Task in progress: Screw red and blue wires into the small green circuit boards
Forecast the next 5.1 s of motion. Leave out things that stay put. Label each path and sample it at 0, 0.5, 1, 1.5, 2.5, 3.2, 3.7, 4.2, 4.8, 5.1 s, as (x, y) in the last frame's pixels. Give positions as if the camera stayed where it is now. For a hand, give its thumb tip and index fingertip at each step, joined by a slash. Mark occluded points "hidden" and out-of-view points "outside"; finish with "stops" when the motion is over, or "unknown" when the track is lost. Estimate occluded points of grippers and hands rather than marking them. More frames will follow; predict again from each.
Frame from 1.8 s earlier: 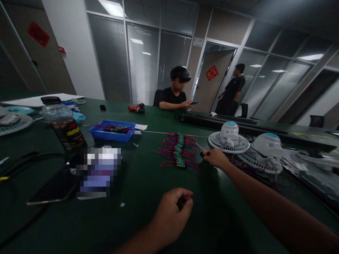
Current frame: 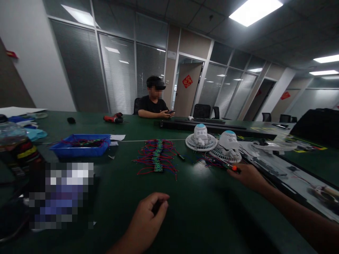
orange and black screwdriver: (234, 169) (175, 200) (179, 197) (178, 207) (181, 211) (180, 212) (179, 202) (177, 204) (179, 207) (178, 207)
small green circuit board with wires: (225, 167) (162, 198) (142, 191) (147, 196) (153, 198) stops
left hand: (168, 202)/(170, 199) (163, 191)/(167, 191) (140, 179)/(148, 190) (148, 181)/(152, 195) (156, 183)/(156, 199) (155, 185)/(155, 201) (151, 182)/(152, 196) stops
right hand: (228, 168)/(230, 169) (161, 207)/(163, 211) (181, 203)/(177, 208) (178, 213)/(174, 224) (180, 208)/(185, 233) (180, 216)/(183, 230) (189, 192)/(180, 197) (179, 202)/(184, 223) (183, 198)/(184, 225) (179, 208)/(189, 228)

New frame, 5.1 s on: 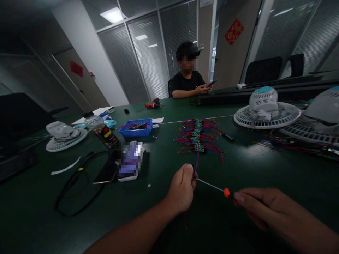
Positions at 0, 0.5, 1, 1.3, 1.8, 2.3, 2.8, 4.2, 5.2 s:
orange and black screwdriver: (229, 194) (229, 188) (228, 193) (227, 189) (228, 190) (227, 189) (228, 187) (228, 189) (228, 190)
right hand: (231, 196)/(247, 221) (242, 177)/(229, 186) (230, 192)/(239, 216) (230, 194)/(227, 199) (239, 175)/(228, 197) (231, 189)/(236, 208) (232, 188)/(227, 190) (238, 177)/(233, 172) (239, 177)/(233, 174)

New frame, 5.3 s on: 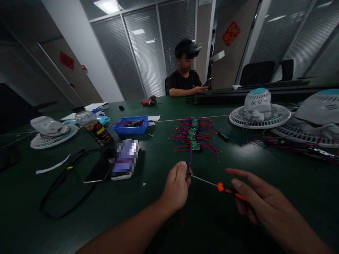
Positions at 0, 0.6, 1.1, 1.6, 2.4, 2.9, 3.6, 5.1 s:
right hand: (233, 178)/(227, 173) (230, 181)/(230, 169) (234, 175)/(227, 171) (230, 179)/(230, 169) (232, 180)/(228, 173) (232, 181)/(234, 169) (234, 179)/(230, 170) (232, 178)/(228, 170)

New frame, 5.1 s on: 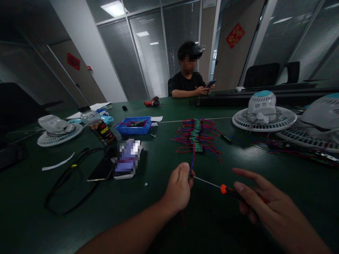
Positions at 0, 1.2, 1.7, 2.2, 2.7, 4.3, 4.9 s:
orange and black screwdriver: (226, 190) (226, 190) (225, 187) (225, 186) (228, 184) hidden (237, 194)
small green circuit board with wires: (190, 174) (190, 174) (189, 173) (189, 173) (191, 170) (203, 182) (215, 186)
left hand: (187, 162)/(193, 176) (186, 160)/(192, 174) (187, 160)/(192, 174) (186, 161)/(191, 173) (196, 165)/(203, 173) (199, 172)/(229, 180) (221, 191)/(216, 184)
right hand: (235, 181)/(231, 173) (238, 179)/(231, 177) (234, 184)/(236, 172) (232, 188)/(235, 174) (236, 188)/(232, 185) unknown

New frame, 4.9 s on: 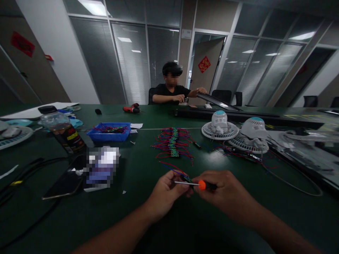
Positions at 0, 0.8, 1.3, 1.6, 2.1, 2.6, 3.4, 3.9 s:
orange and black screwdriver: (202, 185) (198, 183) (195, 181) (211, 169) (186, 179) (208, 142) (206, 169) (198, 186)
small green circuit board with wires: (187, 180) (188, 184) (186, 182) (181, 174) (178, 176) (200, 143) (196, 145) (196, 145)
left hand: (191, 184)/(188, 180) (194, 188)/(191, 184) (192, 187)/(188, 182) (182, 174)/(178, 171) (184, 176)/(180, 175) (180, 176)/(179, 173) (177, 173)/(179, 174) (174, 168)/(174, 169)
right hand: (198, 188)/(192, 195) (194, 188)/(193, 195) (191, 186)/(192, 192) (199, 175)/(198, 177) (187, 180)/(182, 182) (202, 146)/(205, 149) (200, 171)/(201, 175) (199, 187)/(197, 187)

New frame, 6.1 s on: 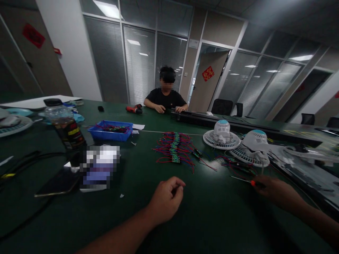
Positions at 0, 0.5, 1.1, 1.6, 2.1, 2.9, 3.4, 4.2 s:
orange and black screwdriver: (253, 183) (219, 172) (192, 193) (199, 190) (197, 197) (198, 201) stops
small green circuit board with wires: hidden (205, 172) (173, 183) (169, 177) (170, 180) (172, 181) stops
left hand: (183, 187)/(185, 188) (186, 189)/(187, 192) (172, 171)/(174, 179) (168, 165)/(173, 175) (169, 167)/(173, 179) (173, 168)/(172, 182) (172, 170)/(170, 182) (175, 172)/(171, 181)
right hand: (255, 185)/(254, 186) (209, 179)/(211, 179) (181, 190)/(182, 194) (205, 196)/(199, 192) (203, 198)/(196, 196) (201, 196)/(195, 208) (199, 195)/(193, 210) (200, 200)/(212, 222)

